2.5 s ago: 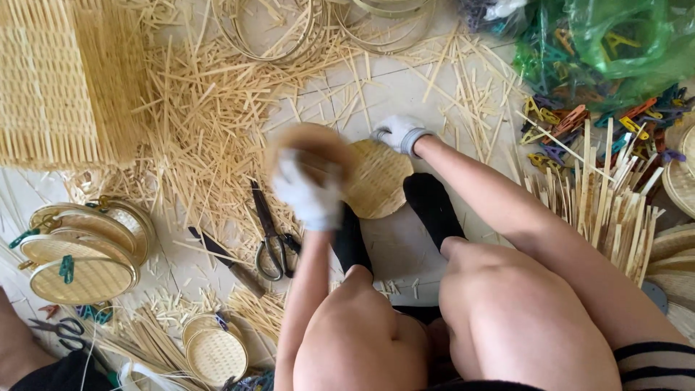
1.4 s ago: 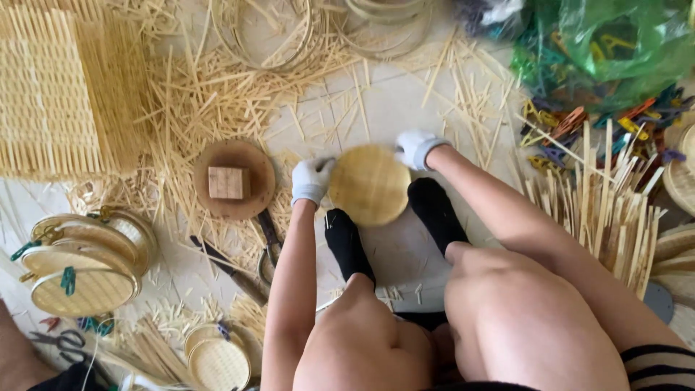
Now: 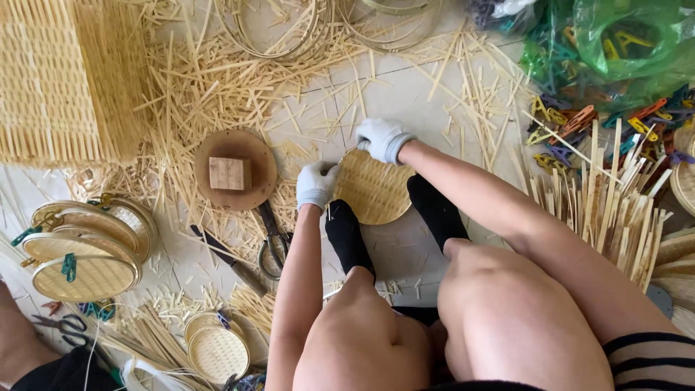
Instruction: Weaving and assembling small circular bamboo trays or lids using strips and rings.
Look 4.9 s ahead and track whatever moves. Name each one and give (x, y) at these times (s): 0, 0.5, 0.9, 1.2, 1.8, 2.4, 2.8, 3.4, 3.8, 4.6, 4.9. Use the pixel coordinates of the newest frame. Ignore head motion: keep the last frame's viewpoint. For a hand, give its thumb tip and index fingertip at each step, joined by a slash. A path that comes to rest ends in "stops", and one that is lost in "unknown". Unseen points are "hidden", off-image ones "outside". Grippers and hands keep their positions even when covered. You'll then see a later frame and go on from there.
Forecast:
long thin bamboo strip: hidden hidden hidden hidden hidden hidden hidden (638, 117) (384, 142) (456, 111) (469, 94)
left hand: (338, 169)/(334, 167) (339, 168)/(335, 166) (343, 167)/(339, 165) (334, 162)/(331, 156) (339, 173)/(335, 169) (325, 180)/(324, 178) (314, 200)/(317, 193) (310, 207)/(311, 199) (312, 199)/(312, 193) (335, 173)/(334, 163) (337, 176)/(333, 172)
right hand: (360, 146)/(361, 143) (374, 154)/(382, 150) (359, 153)/(360, 150) (387, 143)/(388, 139) (416, 148)/(419, 136) (602, 221)/(610, 217) (606, 256)/(632, 247) (621, 169)/(612, 157) (382, 156)/(383, 141) (376, 145)/(378, 141) (375, 149)/(377, 144)

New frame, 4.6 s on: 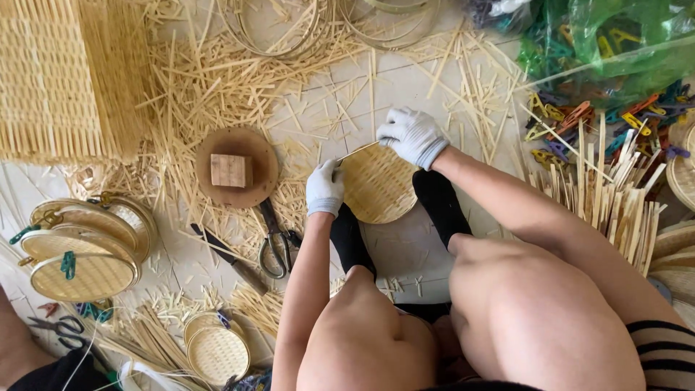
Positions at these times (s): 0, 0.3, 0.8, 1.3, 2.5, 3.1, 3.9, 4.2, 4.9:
long thin bamboo strip: (462, 109) (475, 92) (473, 93) (468, 110) (441, 159) (460, 179) (432, 152) (419, 152) (417, 148)
orange spring clip: hidden hidden hidden hidden hidden hidden (386, 128) (368, 136) (383, 133)
left hand: (340, 170)/(339, 160) (343, 173)/(339, 169) (344, 174)/(341, 166) (351, 164)/(347, 161) (352, 160)/(350, 154) (356, 151)/(353, 148) (353, 153)/(350, 151) (355, 154)/(353, 149) (358, 155)/(352, 154)
right hand: (382, 142)/(385, 138) (382, 146)/(383, 141) (376, 148)/(379, 143) (374, 146)/(378, 143) (387, 147)/(382, 142) (572, 105)/(594, 101) (388, 131)/(392, 118) (373, 140)/(375, 132) (377, 135)/(380, 129)

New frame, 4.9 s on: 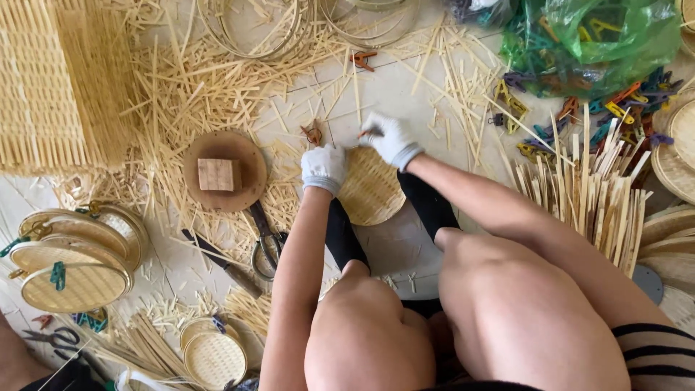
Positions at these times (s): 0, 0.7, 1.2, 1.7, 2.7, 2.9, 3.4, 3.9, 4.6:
round woven bamboo disc: (367, 186) (372, 166) (376, 177) (378, 183) (377, 183) (377, 180) (367, 180) (369, 179) (364, 173)
long thin bamboo strip: (402, 148) (374, 125) (362, 142) (368, 145) (366, 145) (367, 131) (353, 143) (353, 142) (356, 132)
orange spring clip: (367, 134) (329, 148) (342, 201) (355, 220) (355, 220) (355, 220) (355, 220) (355, 220) (400, 201)
left hand: (343, 157)/(338, 157) (336, 166)/(329, 173) (343, 173)/(335, 173) (341, 189)/(339, 188) (350, 160)/(351, 150) (350, 151)/(355, 138) (332, 189)/(325, 165) (337, 191)/(333, 153) (338, 149)/(345, 135)
right hand: (361, 137)/(364, 130) (385, 127)/(371, 120) (352, 143)/(355, 142) (378, 148)/(374, 140) (379, 146)/(376, 142) (376, 142)/(373, 137) (379, 147)/(375, 135) (374, 141)/(376, 138) (370, 134)/(375, 129)

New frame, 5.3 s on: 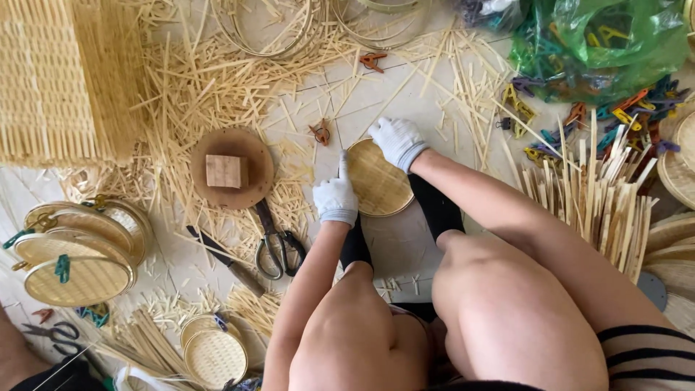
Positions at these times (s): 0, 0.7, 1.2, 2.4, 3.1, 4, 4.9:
long thin bamboo strip: (362, 139) (363, 141) (371, 134) (358, 157) (360, 154) (357, 158) (363, 126)
orange spring clip: hidden hidden hidden hidden hidden (367, 152) (405, 134)
left hand: (343, 189)/(341, 151) (341, 163)/(338, 159) (355, 146)/(360, 137) (346, 165)/(346, 166) (344, 168)/(343, 168) (352, 163)/(343, 170) (326, 179)/(317, 152)
right hand: (378, 139)/(378, 134) (380, 141)/(373, 135) (386, 140)/(386, 132) (377, 147)/(377, 150) (379, 151)/(380, 149) (375, 155)/(372, 144) (404, 132)/(401, 121)

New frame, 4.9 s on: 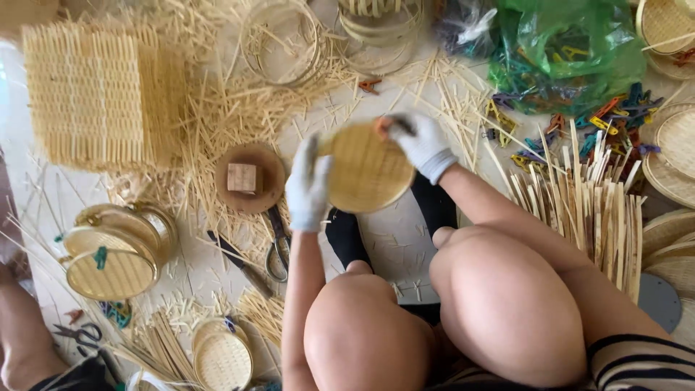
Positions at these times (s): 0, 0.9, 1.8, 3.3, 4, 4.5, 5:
round woven bamboo disc: (365, 166) (347, 147) (337, 182) hidden hidden hidden hidden
long thin bamboo strip: (353, 123) (333, 103) (327, 121) hidden hidden hidden hidden
orange spring clip: (386, 127) (395, 121) (401, 181) hidden hidden hidden hidden
square woven bamboo mat: (87, 98) (87, 98) (87, 98) (87, 98) (85, 104) (161, 73) (371, 151)
left hand: (323, 162)/(317, 142) (312, 178)/(312, 167) (294, 198)/(282, 182) (249, 203)/(244, 193) (126, 171)/(117, 174) (177, 160)/(158, 140) (274, 195)/(259, 184)
right hand: (388, 130)/(385, 122) (395, 132)/(393, 118) (391, 166)/(375, 160) unknown

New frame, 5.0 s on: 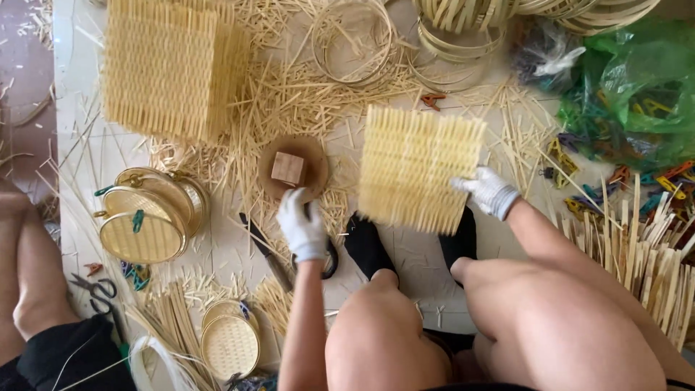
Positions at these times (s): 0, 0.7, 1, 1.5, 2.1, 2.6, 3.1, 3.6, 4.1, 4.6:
round wooden template with block handle: (293, 168) (293, 168) (293, 168) (293, 168) (293, 168) (293, 168) (293, 168) (293, 168) (298, 169) (369, 177)
square woven bamboo mat: (419, 169) (472, 80) (482, 67) (477, 88) (454, 127) (442, 160) (411, 56) (485, 51) (404, 187) (389, 182)
left hand: (316, 198)/(303, 185) (315, 254)/(309, 246) (310, 260)/(305, 252) (313, 293)/(307, 283) (348, 349)/(341, 340) (363, 349)/(356, 343) (352, 201)/(352, 193) (421, 137)/(403, 113) (316, 170)/(288, 141) (375, 181)/(370, 147)
right hand: (455, 178)/(450, 173) (484, 118)/(488, 103) (493, 106)/(495, 95) (496, 128)/(494, 113) (486, 161)/(481, 149) (473, 179)/(471, 165) (439, 89)/(439, 79) (509, 88)/(509, 63) (432, 182)/(423, 178) (422, 171)/(419, 168)

